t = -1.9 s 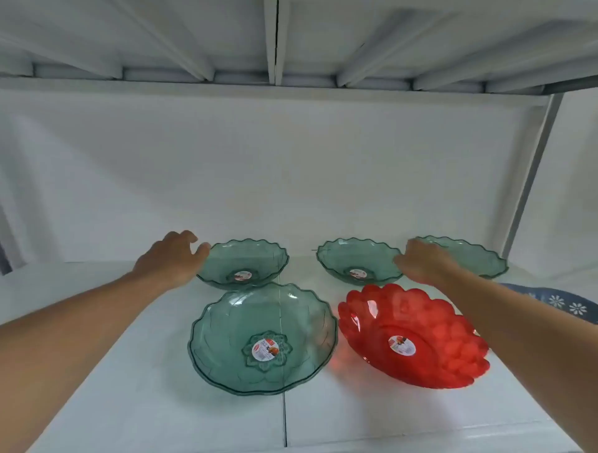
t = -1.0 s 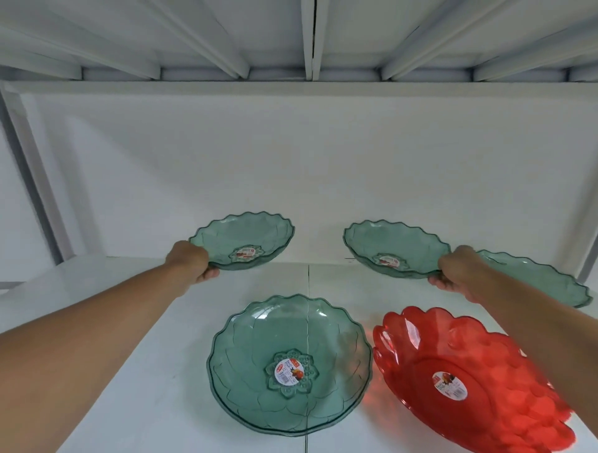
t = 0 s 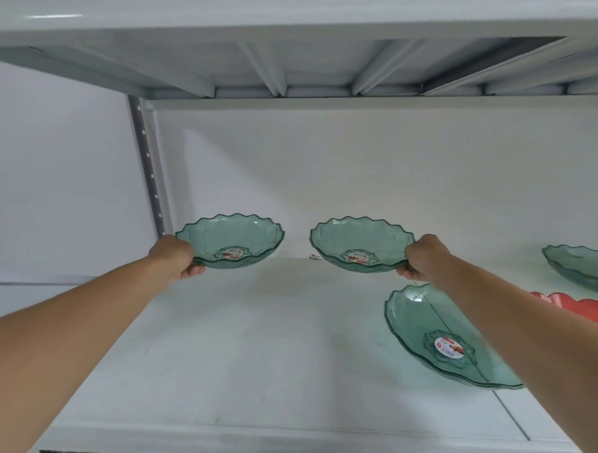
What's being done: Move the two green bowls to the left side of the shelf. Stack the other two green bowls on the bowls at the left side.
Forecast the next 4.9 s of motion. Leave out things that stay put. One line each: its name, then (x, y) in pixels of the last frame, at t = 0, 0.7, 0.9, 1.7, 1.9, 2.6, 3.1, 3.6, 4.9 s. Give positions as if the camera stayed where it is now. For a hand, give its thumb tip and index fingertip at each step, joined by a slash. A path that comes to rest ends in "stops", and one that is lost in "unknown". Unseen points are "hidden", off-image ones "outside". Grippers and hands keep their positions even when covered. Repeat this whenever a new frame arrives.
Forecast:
green scalloped bowl: (231, 241) (223, 258) (226, 258) stops
green scalloped bowl: (362, 244) (335, 264) stops
green scalloped bowl: (447, 338) (447, 338) (447, 338) (447, 338) (447, 338) (447, 338) (447, 338) (447, 281) (539, 241)
left hand: (185, 253)/(195, 253) (187, 268)/(196, 266) (190, 271)/(198, 267) (267, 218)/(257, 206) (300, 228)/(288, 215) (377, 254)/(363, 249) (398, 304)/(364, 302) (389, 279)/(400, 284) (497, 242)/(506, 248)
right hand: (413, 258)/(405, 259) (375, 277)/(369, 276) (373, 279)/(370, 280) (385, 241)/(395, 230) (411, 249)/(419, 238) (506, 284)/(513, 271) (536, 301)/(526, 283) (582, 299)/(570, 282) outside

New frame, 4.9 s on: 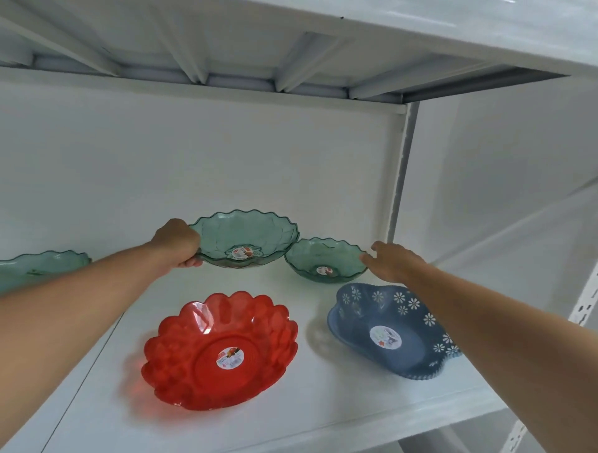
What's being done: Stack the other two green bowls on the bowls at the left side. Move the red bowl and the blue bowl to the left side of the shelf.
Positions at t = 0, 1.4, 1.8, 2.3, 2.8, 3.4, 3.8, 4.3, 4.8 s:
green scalloped bowl: (243, 238) (44, 244) outside outside outside outside outside outside outside
green scalloped bowl: (326, 260) (232, 246) (169, 252) (86, 251) (41, 257) (48, 279) (48, 278) (11, 281) (11, 281)
left hand: (187, 243)/(197, 249) outside outside outside outside outside outside outside outside
right hand: (364, 253)/(374, 249) (274, 259)/(267, 266) (214, 266)/(205, 270) (121, 266)/(117, 270) (69, 269)/(61, 269) (81, 277)/(72, 278) (69, 277)/(86, 284) outside/(33, 241) (54, 281)/(107, 260)

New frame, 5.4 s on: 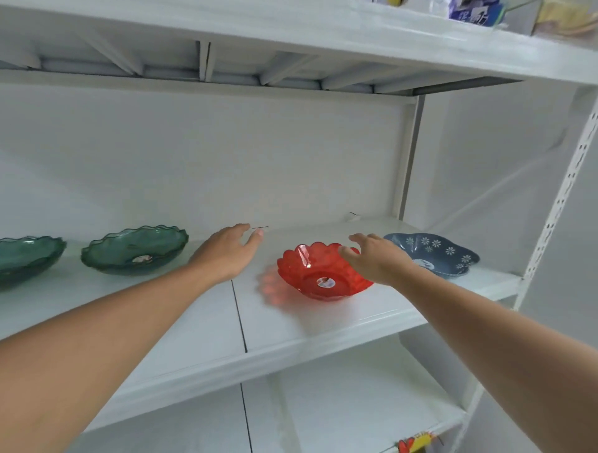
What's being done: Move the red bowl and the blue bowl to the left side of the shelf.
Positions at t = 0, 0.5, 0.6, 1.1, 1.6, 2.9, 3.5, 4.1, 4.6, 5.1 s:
red flower-shaped bowl: (323, 271) (323, 271) (323, 271) (321, 269) (341, 242) (252, 258) (77, 296) outside outside outside
blue bowl with white flowers: (433, 254) (433, 254) (433, 254) (433, 254) (423, 257) (362, 250) (260, 271) (168, 287) (123, 305) (103, 314)
left hand: (261, 229)/(248, 225) (306, 239)/(288, 237) (306, 245)/(285, 245) (288, 267)/(281, 263) (308, 236)/(308, 233) (194, 269)/(206, 264) outside outside outside outside
right hand: (342, 246)/(350, 237) (411, 254)/(413, 244) (424, 253)/(425, 245) (451, 251)/(448, 243) (476, 256)/(483, 273) (419, 253)/(408, 259) (319, 276)/(305, 280) (229, 286)/(219, 292) (185, 303)/(175, 307) (169, 312)/(158, 315)

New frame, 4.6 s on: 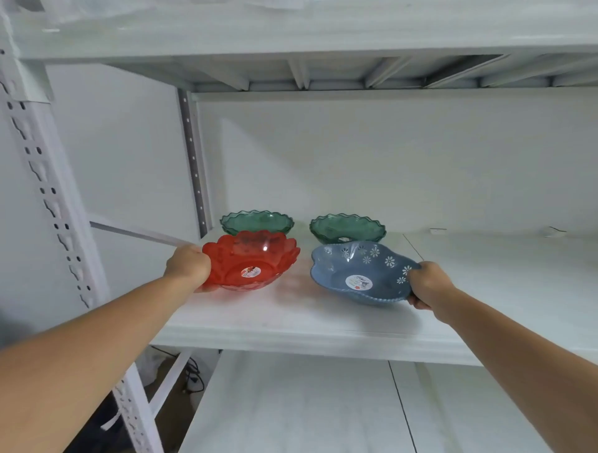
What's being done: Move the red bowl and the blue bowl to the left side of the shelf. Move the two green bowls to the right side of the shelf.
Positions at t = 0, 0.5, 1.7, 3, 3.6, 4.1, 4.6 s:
red flower-shaped bowl: (249, 261) (244, 262) (245, 273) stops
left hand: (200, 263)/(211, 260) (197, 261)/(210, 257) (227, 215)/(221, 209) (219, 216)/(221, 217) (239, 206)/(237, 209) (235, 206)/(222, 204) (239, 222)/(246, 225)
right hand: (421, 281)/(407, 283) (409, 286)/(395, 286) (364, 243)/(377, 231) (343, 242)/(360, 233) (356, 227)/(364, 222) (371, 223)/(385, 216) (392, 235)/(384, 239)

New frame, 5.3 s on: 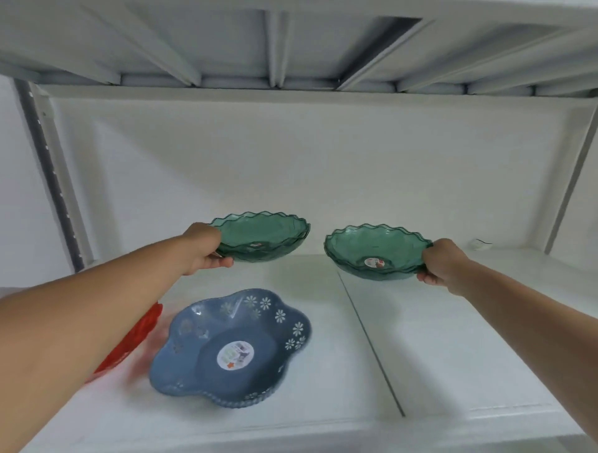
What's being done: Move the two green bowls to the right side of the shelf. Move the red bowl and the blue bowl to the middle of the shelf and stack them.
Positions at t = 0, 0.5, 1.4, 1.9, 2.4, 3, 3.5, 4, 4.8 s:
green scalloped bowl: (259, 242) (317, 242) (399, 254) stops
green scalloped bowl: (378, 257) (434, 259) (509, 254) (509, 259) (504, 258) stops
green scalloped bowl: (259, 234) (317, 236) (399, 249) (398, 249) (403, 249) stops
green scalloped bowl: (378, 250) (433, 252) (507, 248) (507, 253) stops
red flower-shaped bowl: (129, 340) (129, 340) (129, 340) (129, 340) (129, 340) (129, 340) (129, 340) (129, 340) (89, 335)
left hand: (217, 242)/(231, 243) (277, 243)/(288, 242) (373, 257)/(363, 255) (377, 256)/(367, 253) (385, 232)/(351, 235) (399, 237)/(361, 225) (293, 258)/(270, 247) (178, 279)/(159, 266) (33, 330)/(48, 331)
right hand: (434, 258)/(421, 262) (495, 265)/(478, 266) (569, 252)/(550, 257) (565, 266)/(549, 269) (550, 244)/(548, 238) (485, 246)/(470, 232) (373, 272)/(371, 257) (296, 283)/(298, 265) (294, 324)/(299, 332)

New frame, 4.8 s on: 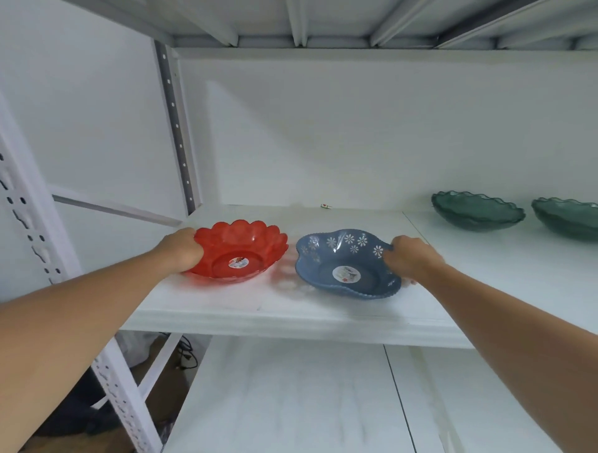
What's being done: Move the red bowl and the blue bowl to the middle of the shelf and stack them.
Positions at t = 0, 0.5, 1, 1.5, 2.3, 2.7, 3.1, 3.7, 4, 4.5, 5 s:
red flower-shaped bowl: (235, 250) (297, 215) (459, 232) (533, 238) (542, 258) (543, 258) (543, 258) (543, 258) (533, 259) outside outside
blue bowl with white flowers: (349, 263) (407, 250) outside outside outside outside stops
left hand: (202, 242)/(205, 246) (253, 210)/(266, 214) (411, 219)/(420, 224) (485, 230)/(489, 231) (494, 251)/(485, 245) (529, 200)/(481, 194) (515, 206)/(459, 200) (521, 230)/(479, 243) (483, 247)/(482, 258) (561, 215)/(582, 227) outside
right hand: (395, 254)/(397, 261) (468, 250)/(463, 251) outside outside outside outside outside outside/(591, 259) (592, 255)/(578, 260) outside outside

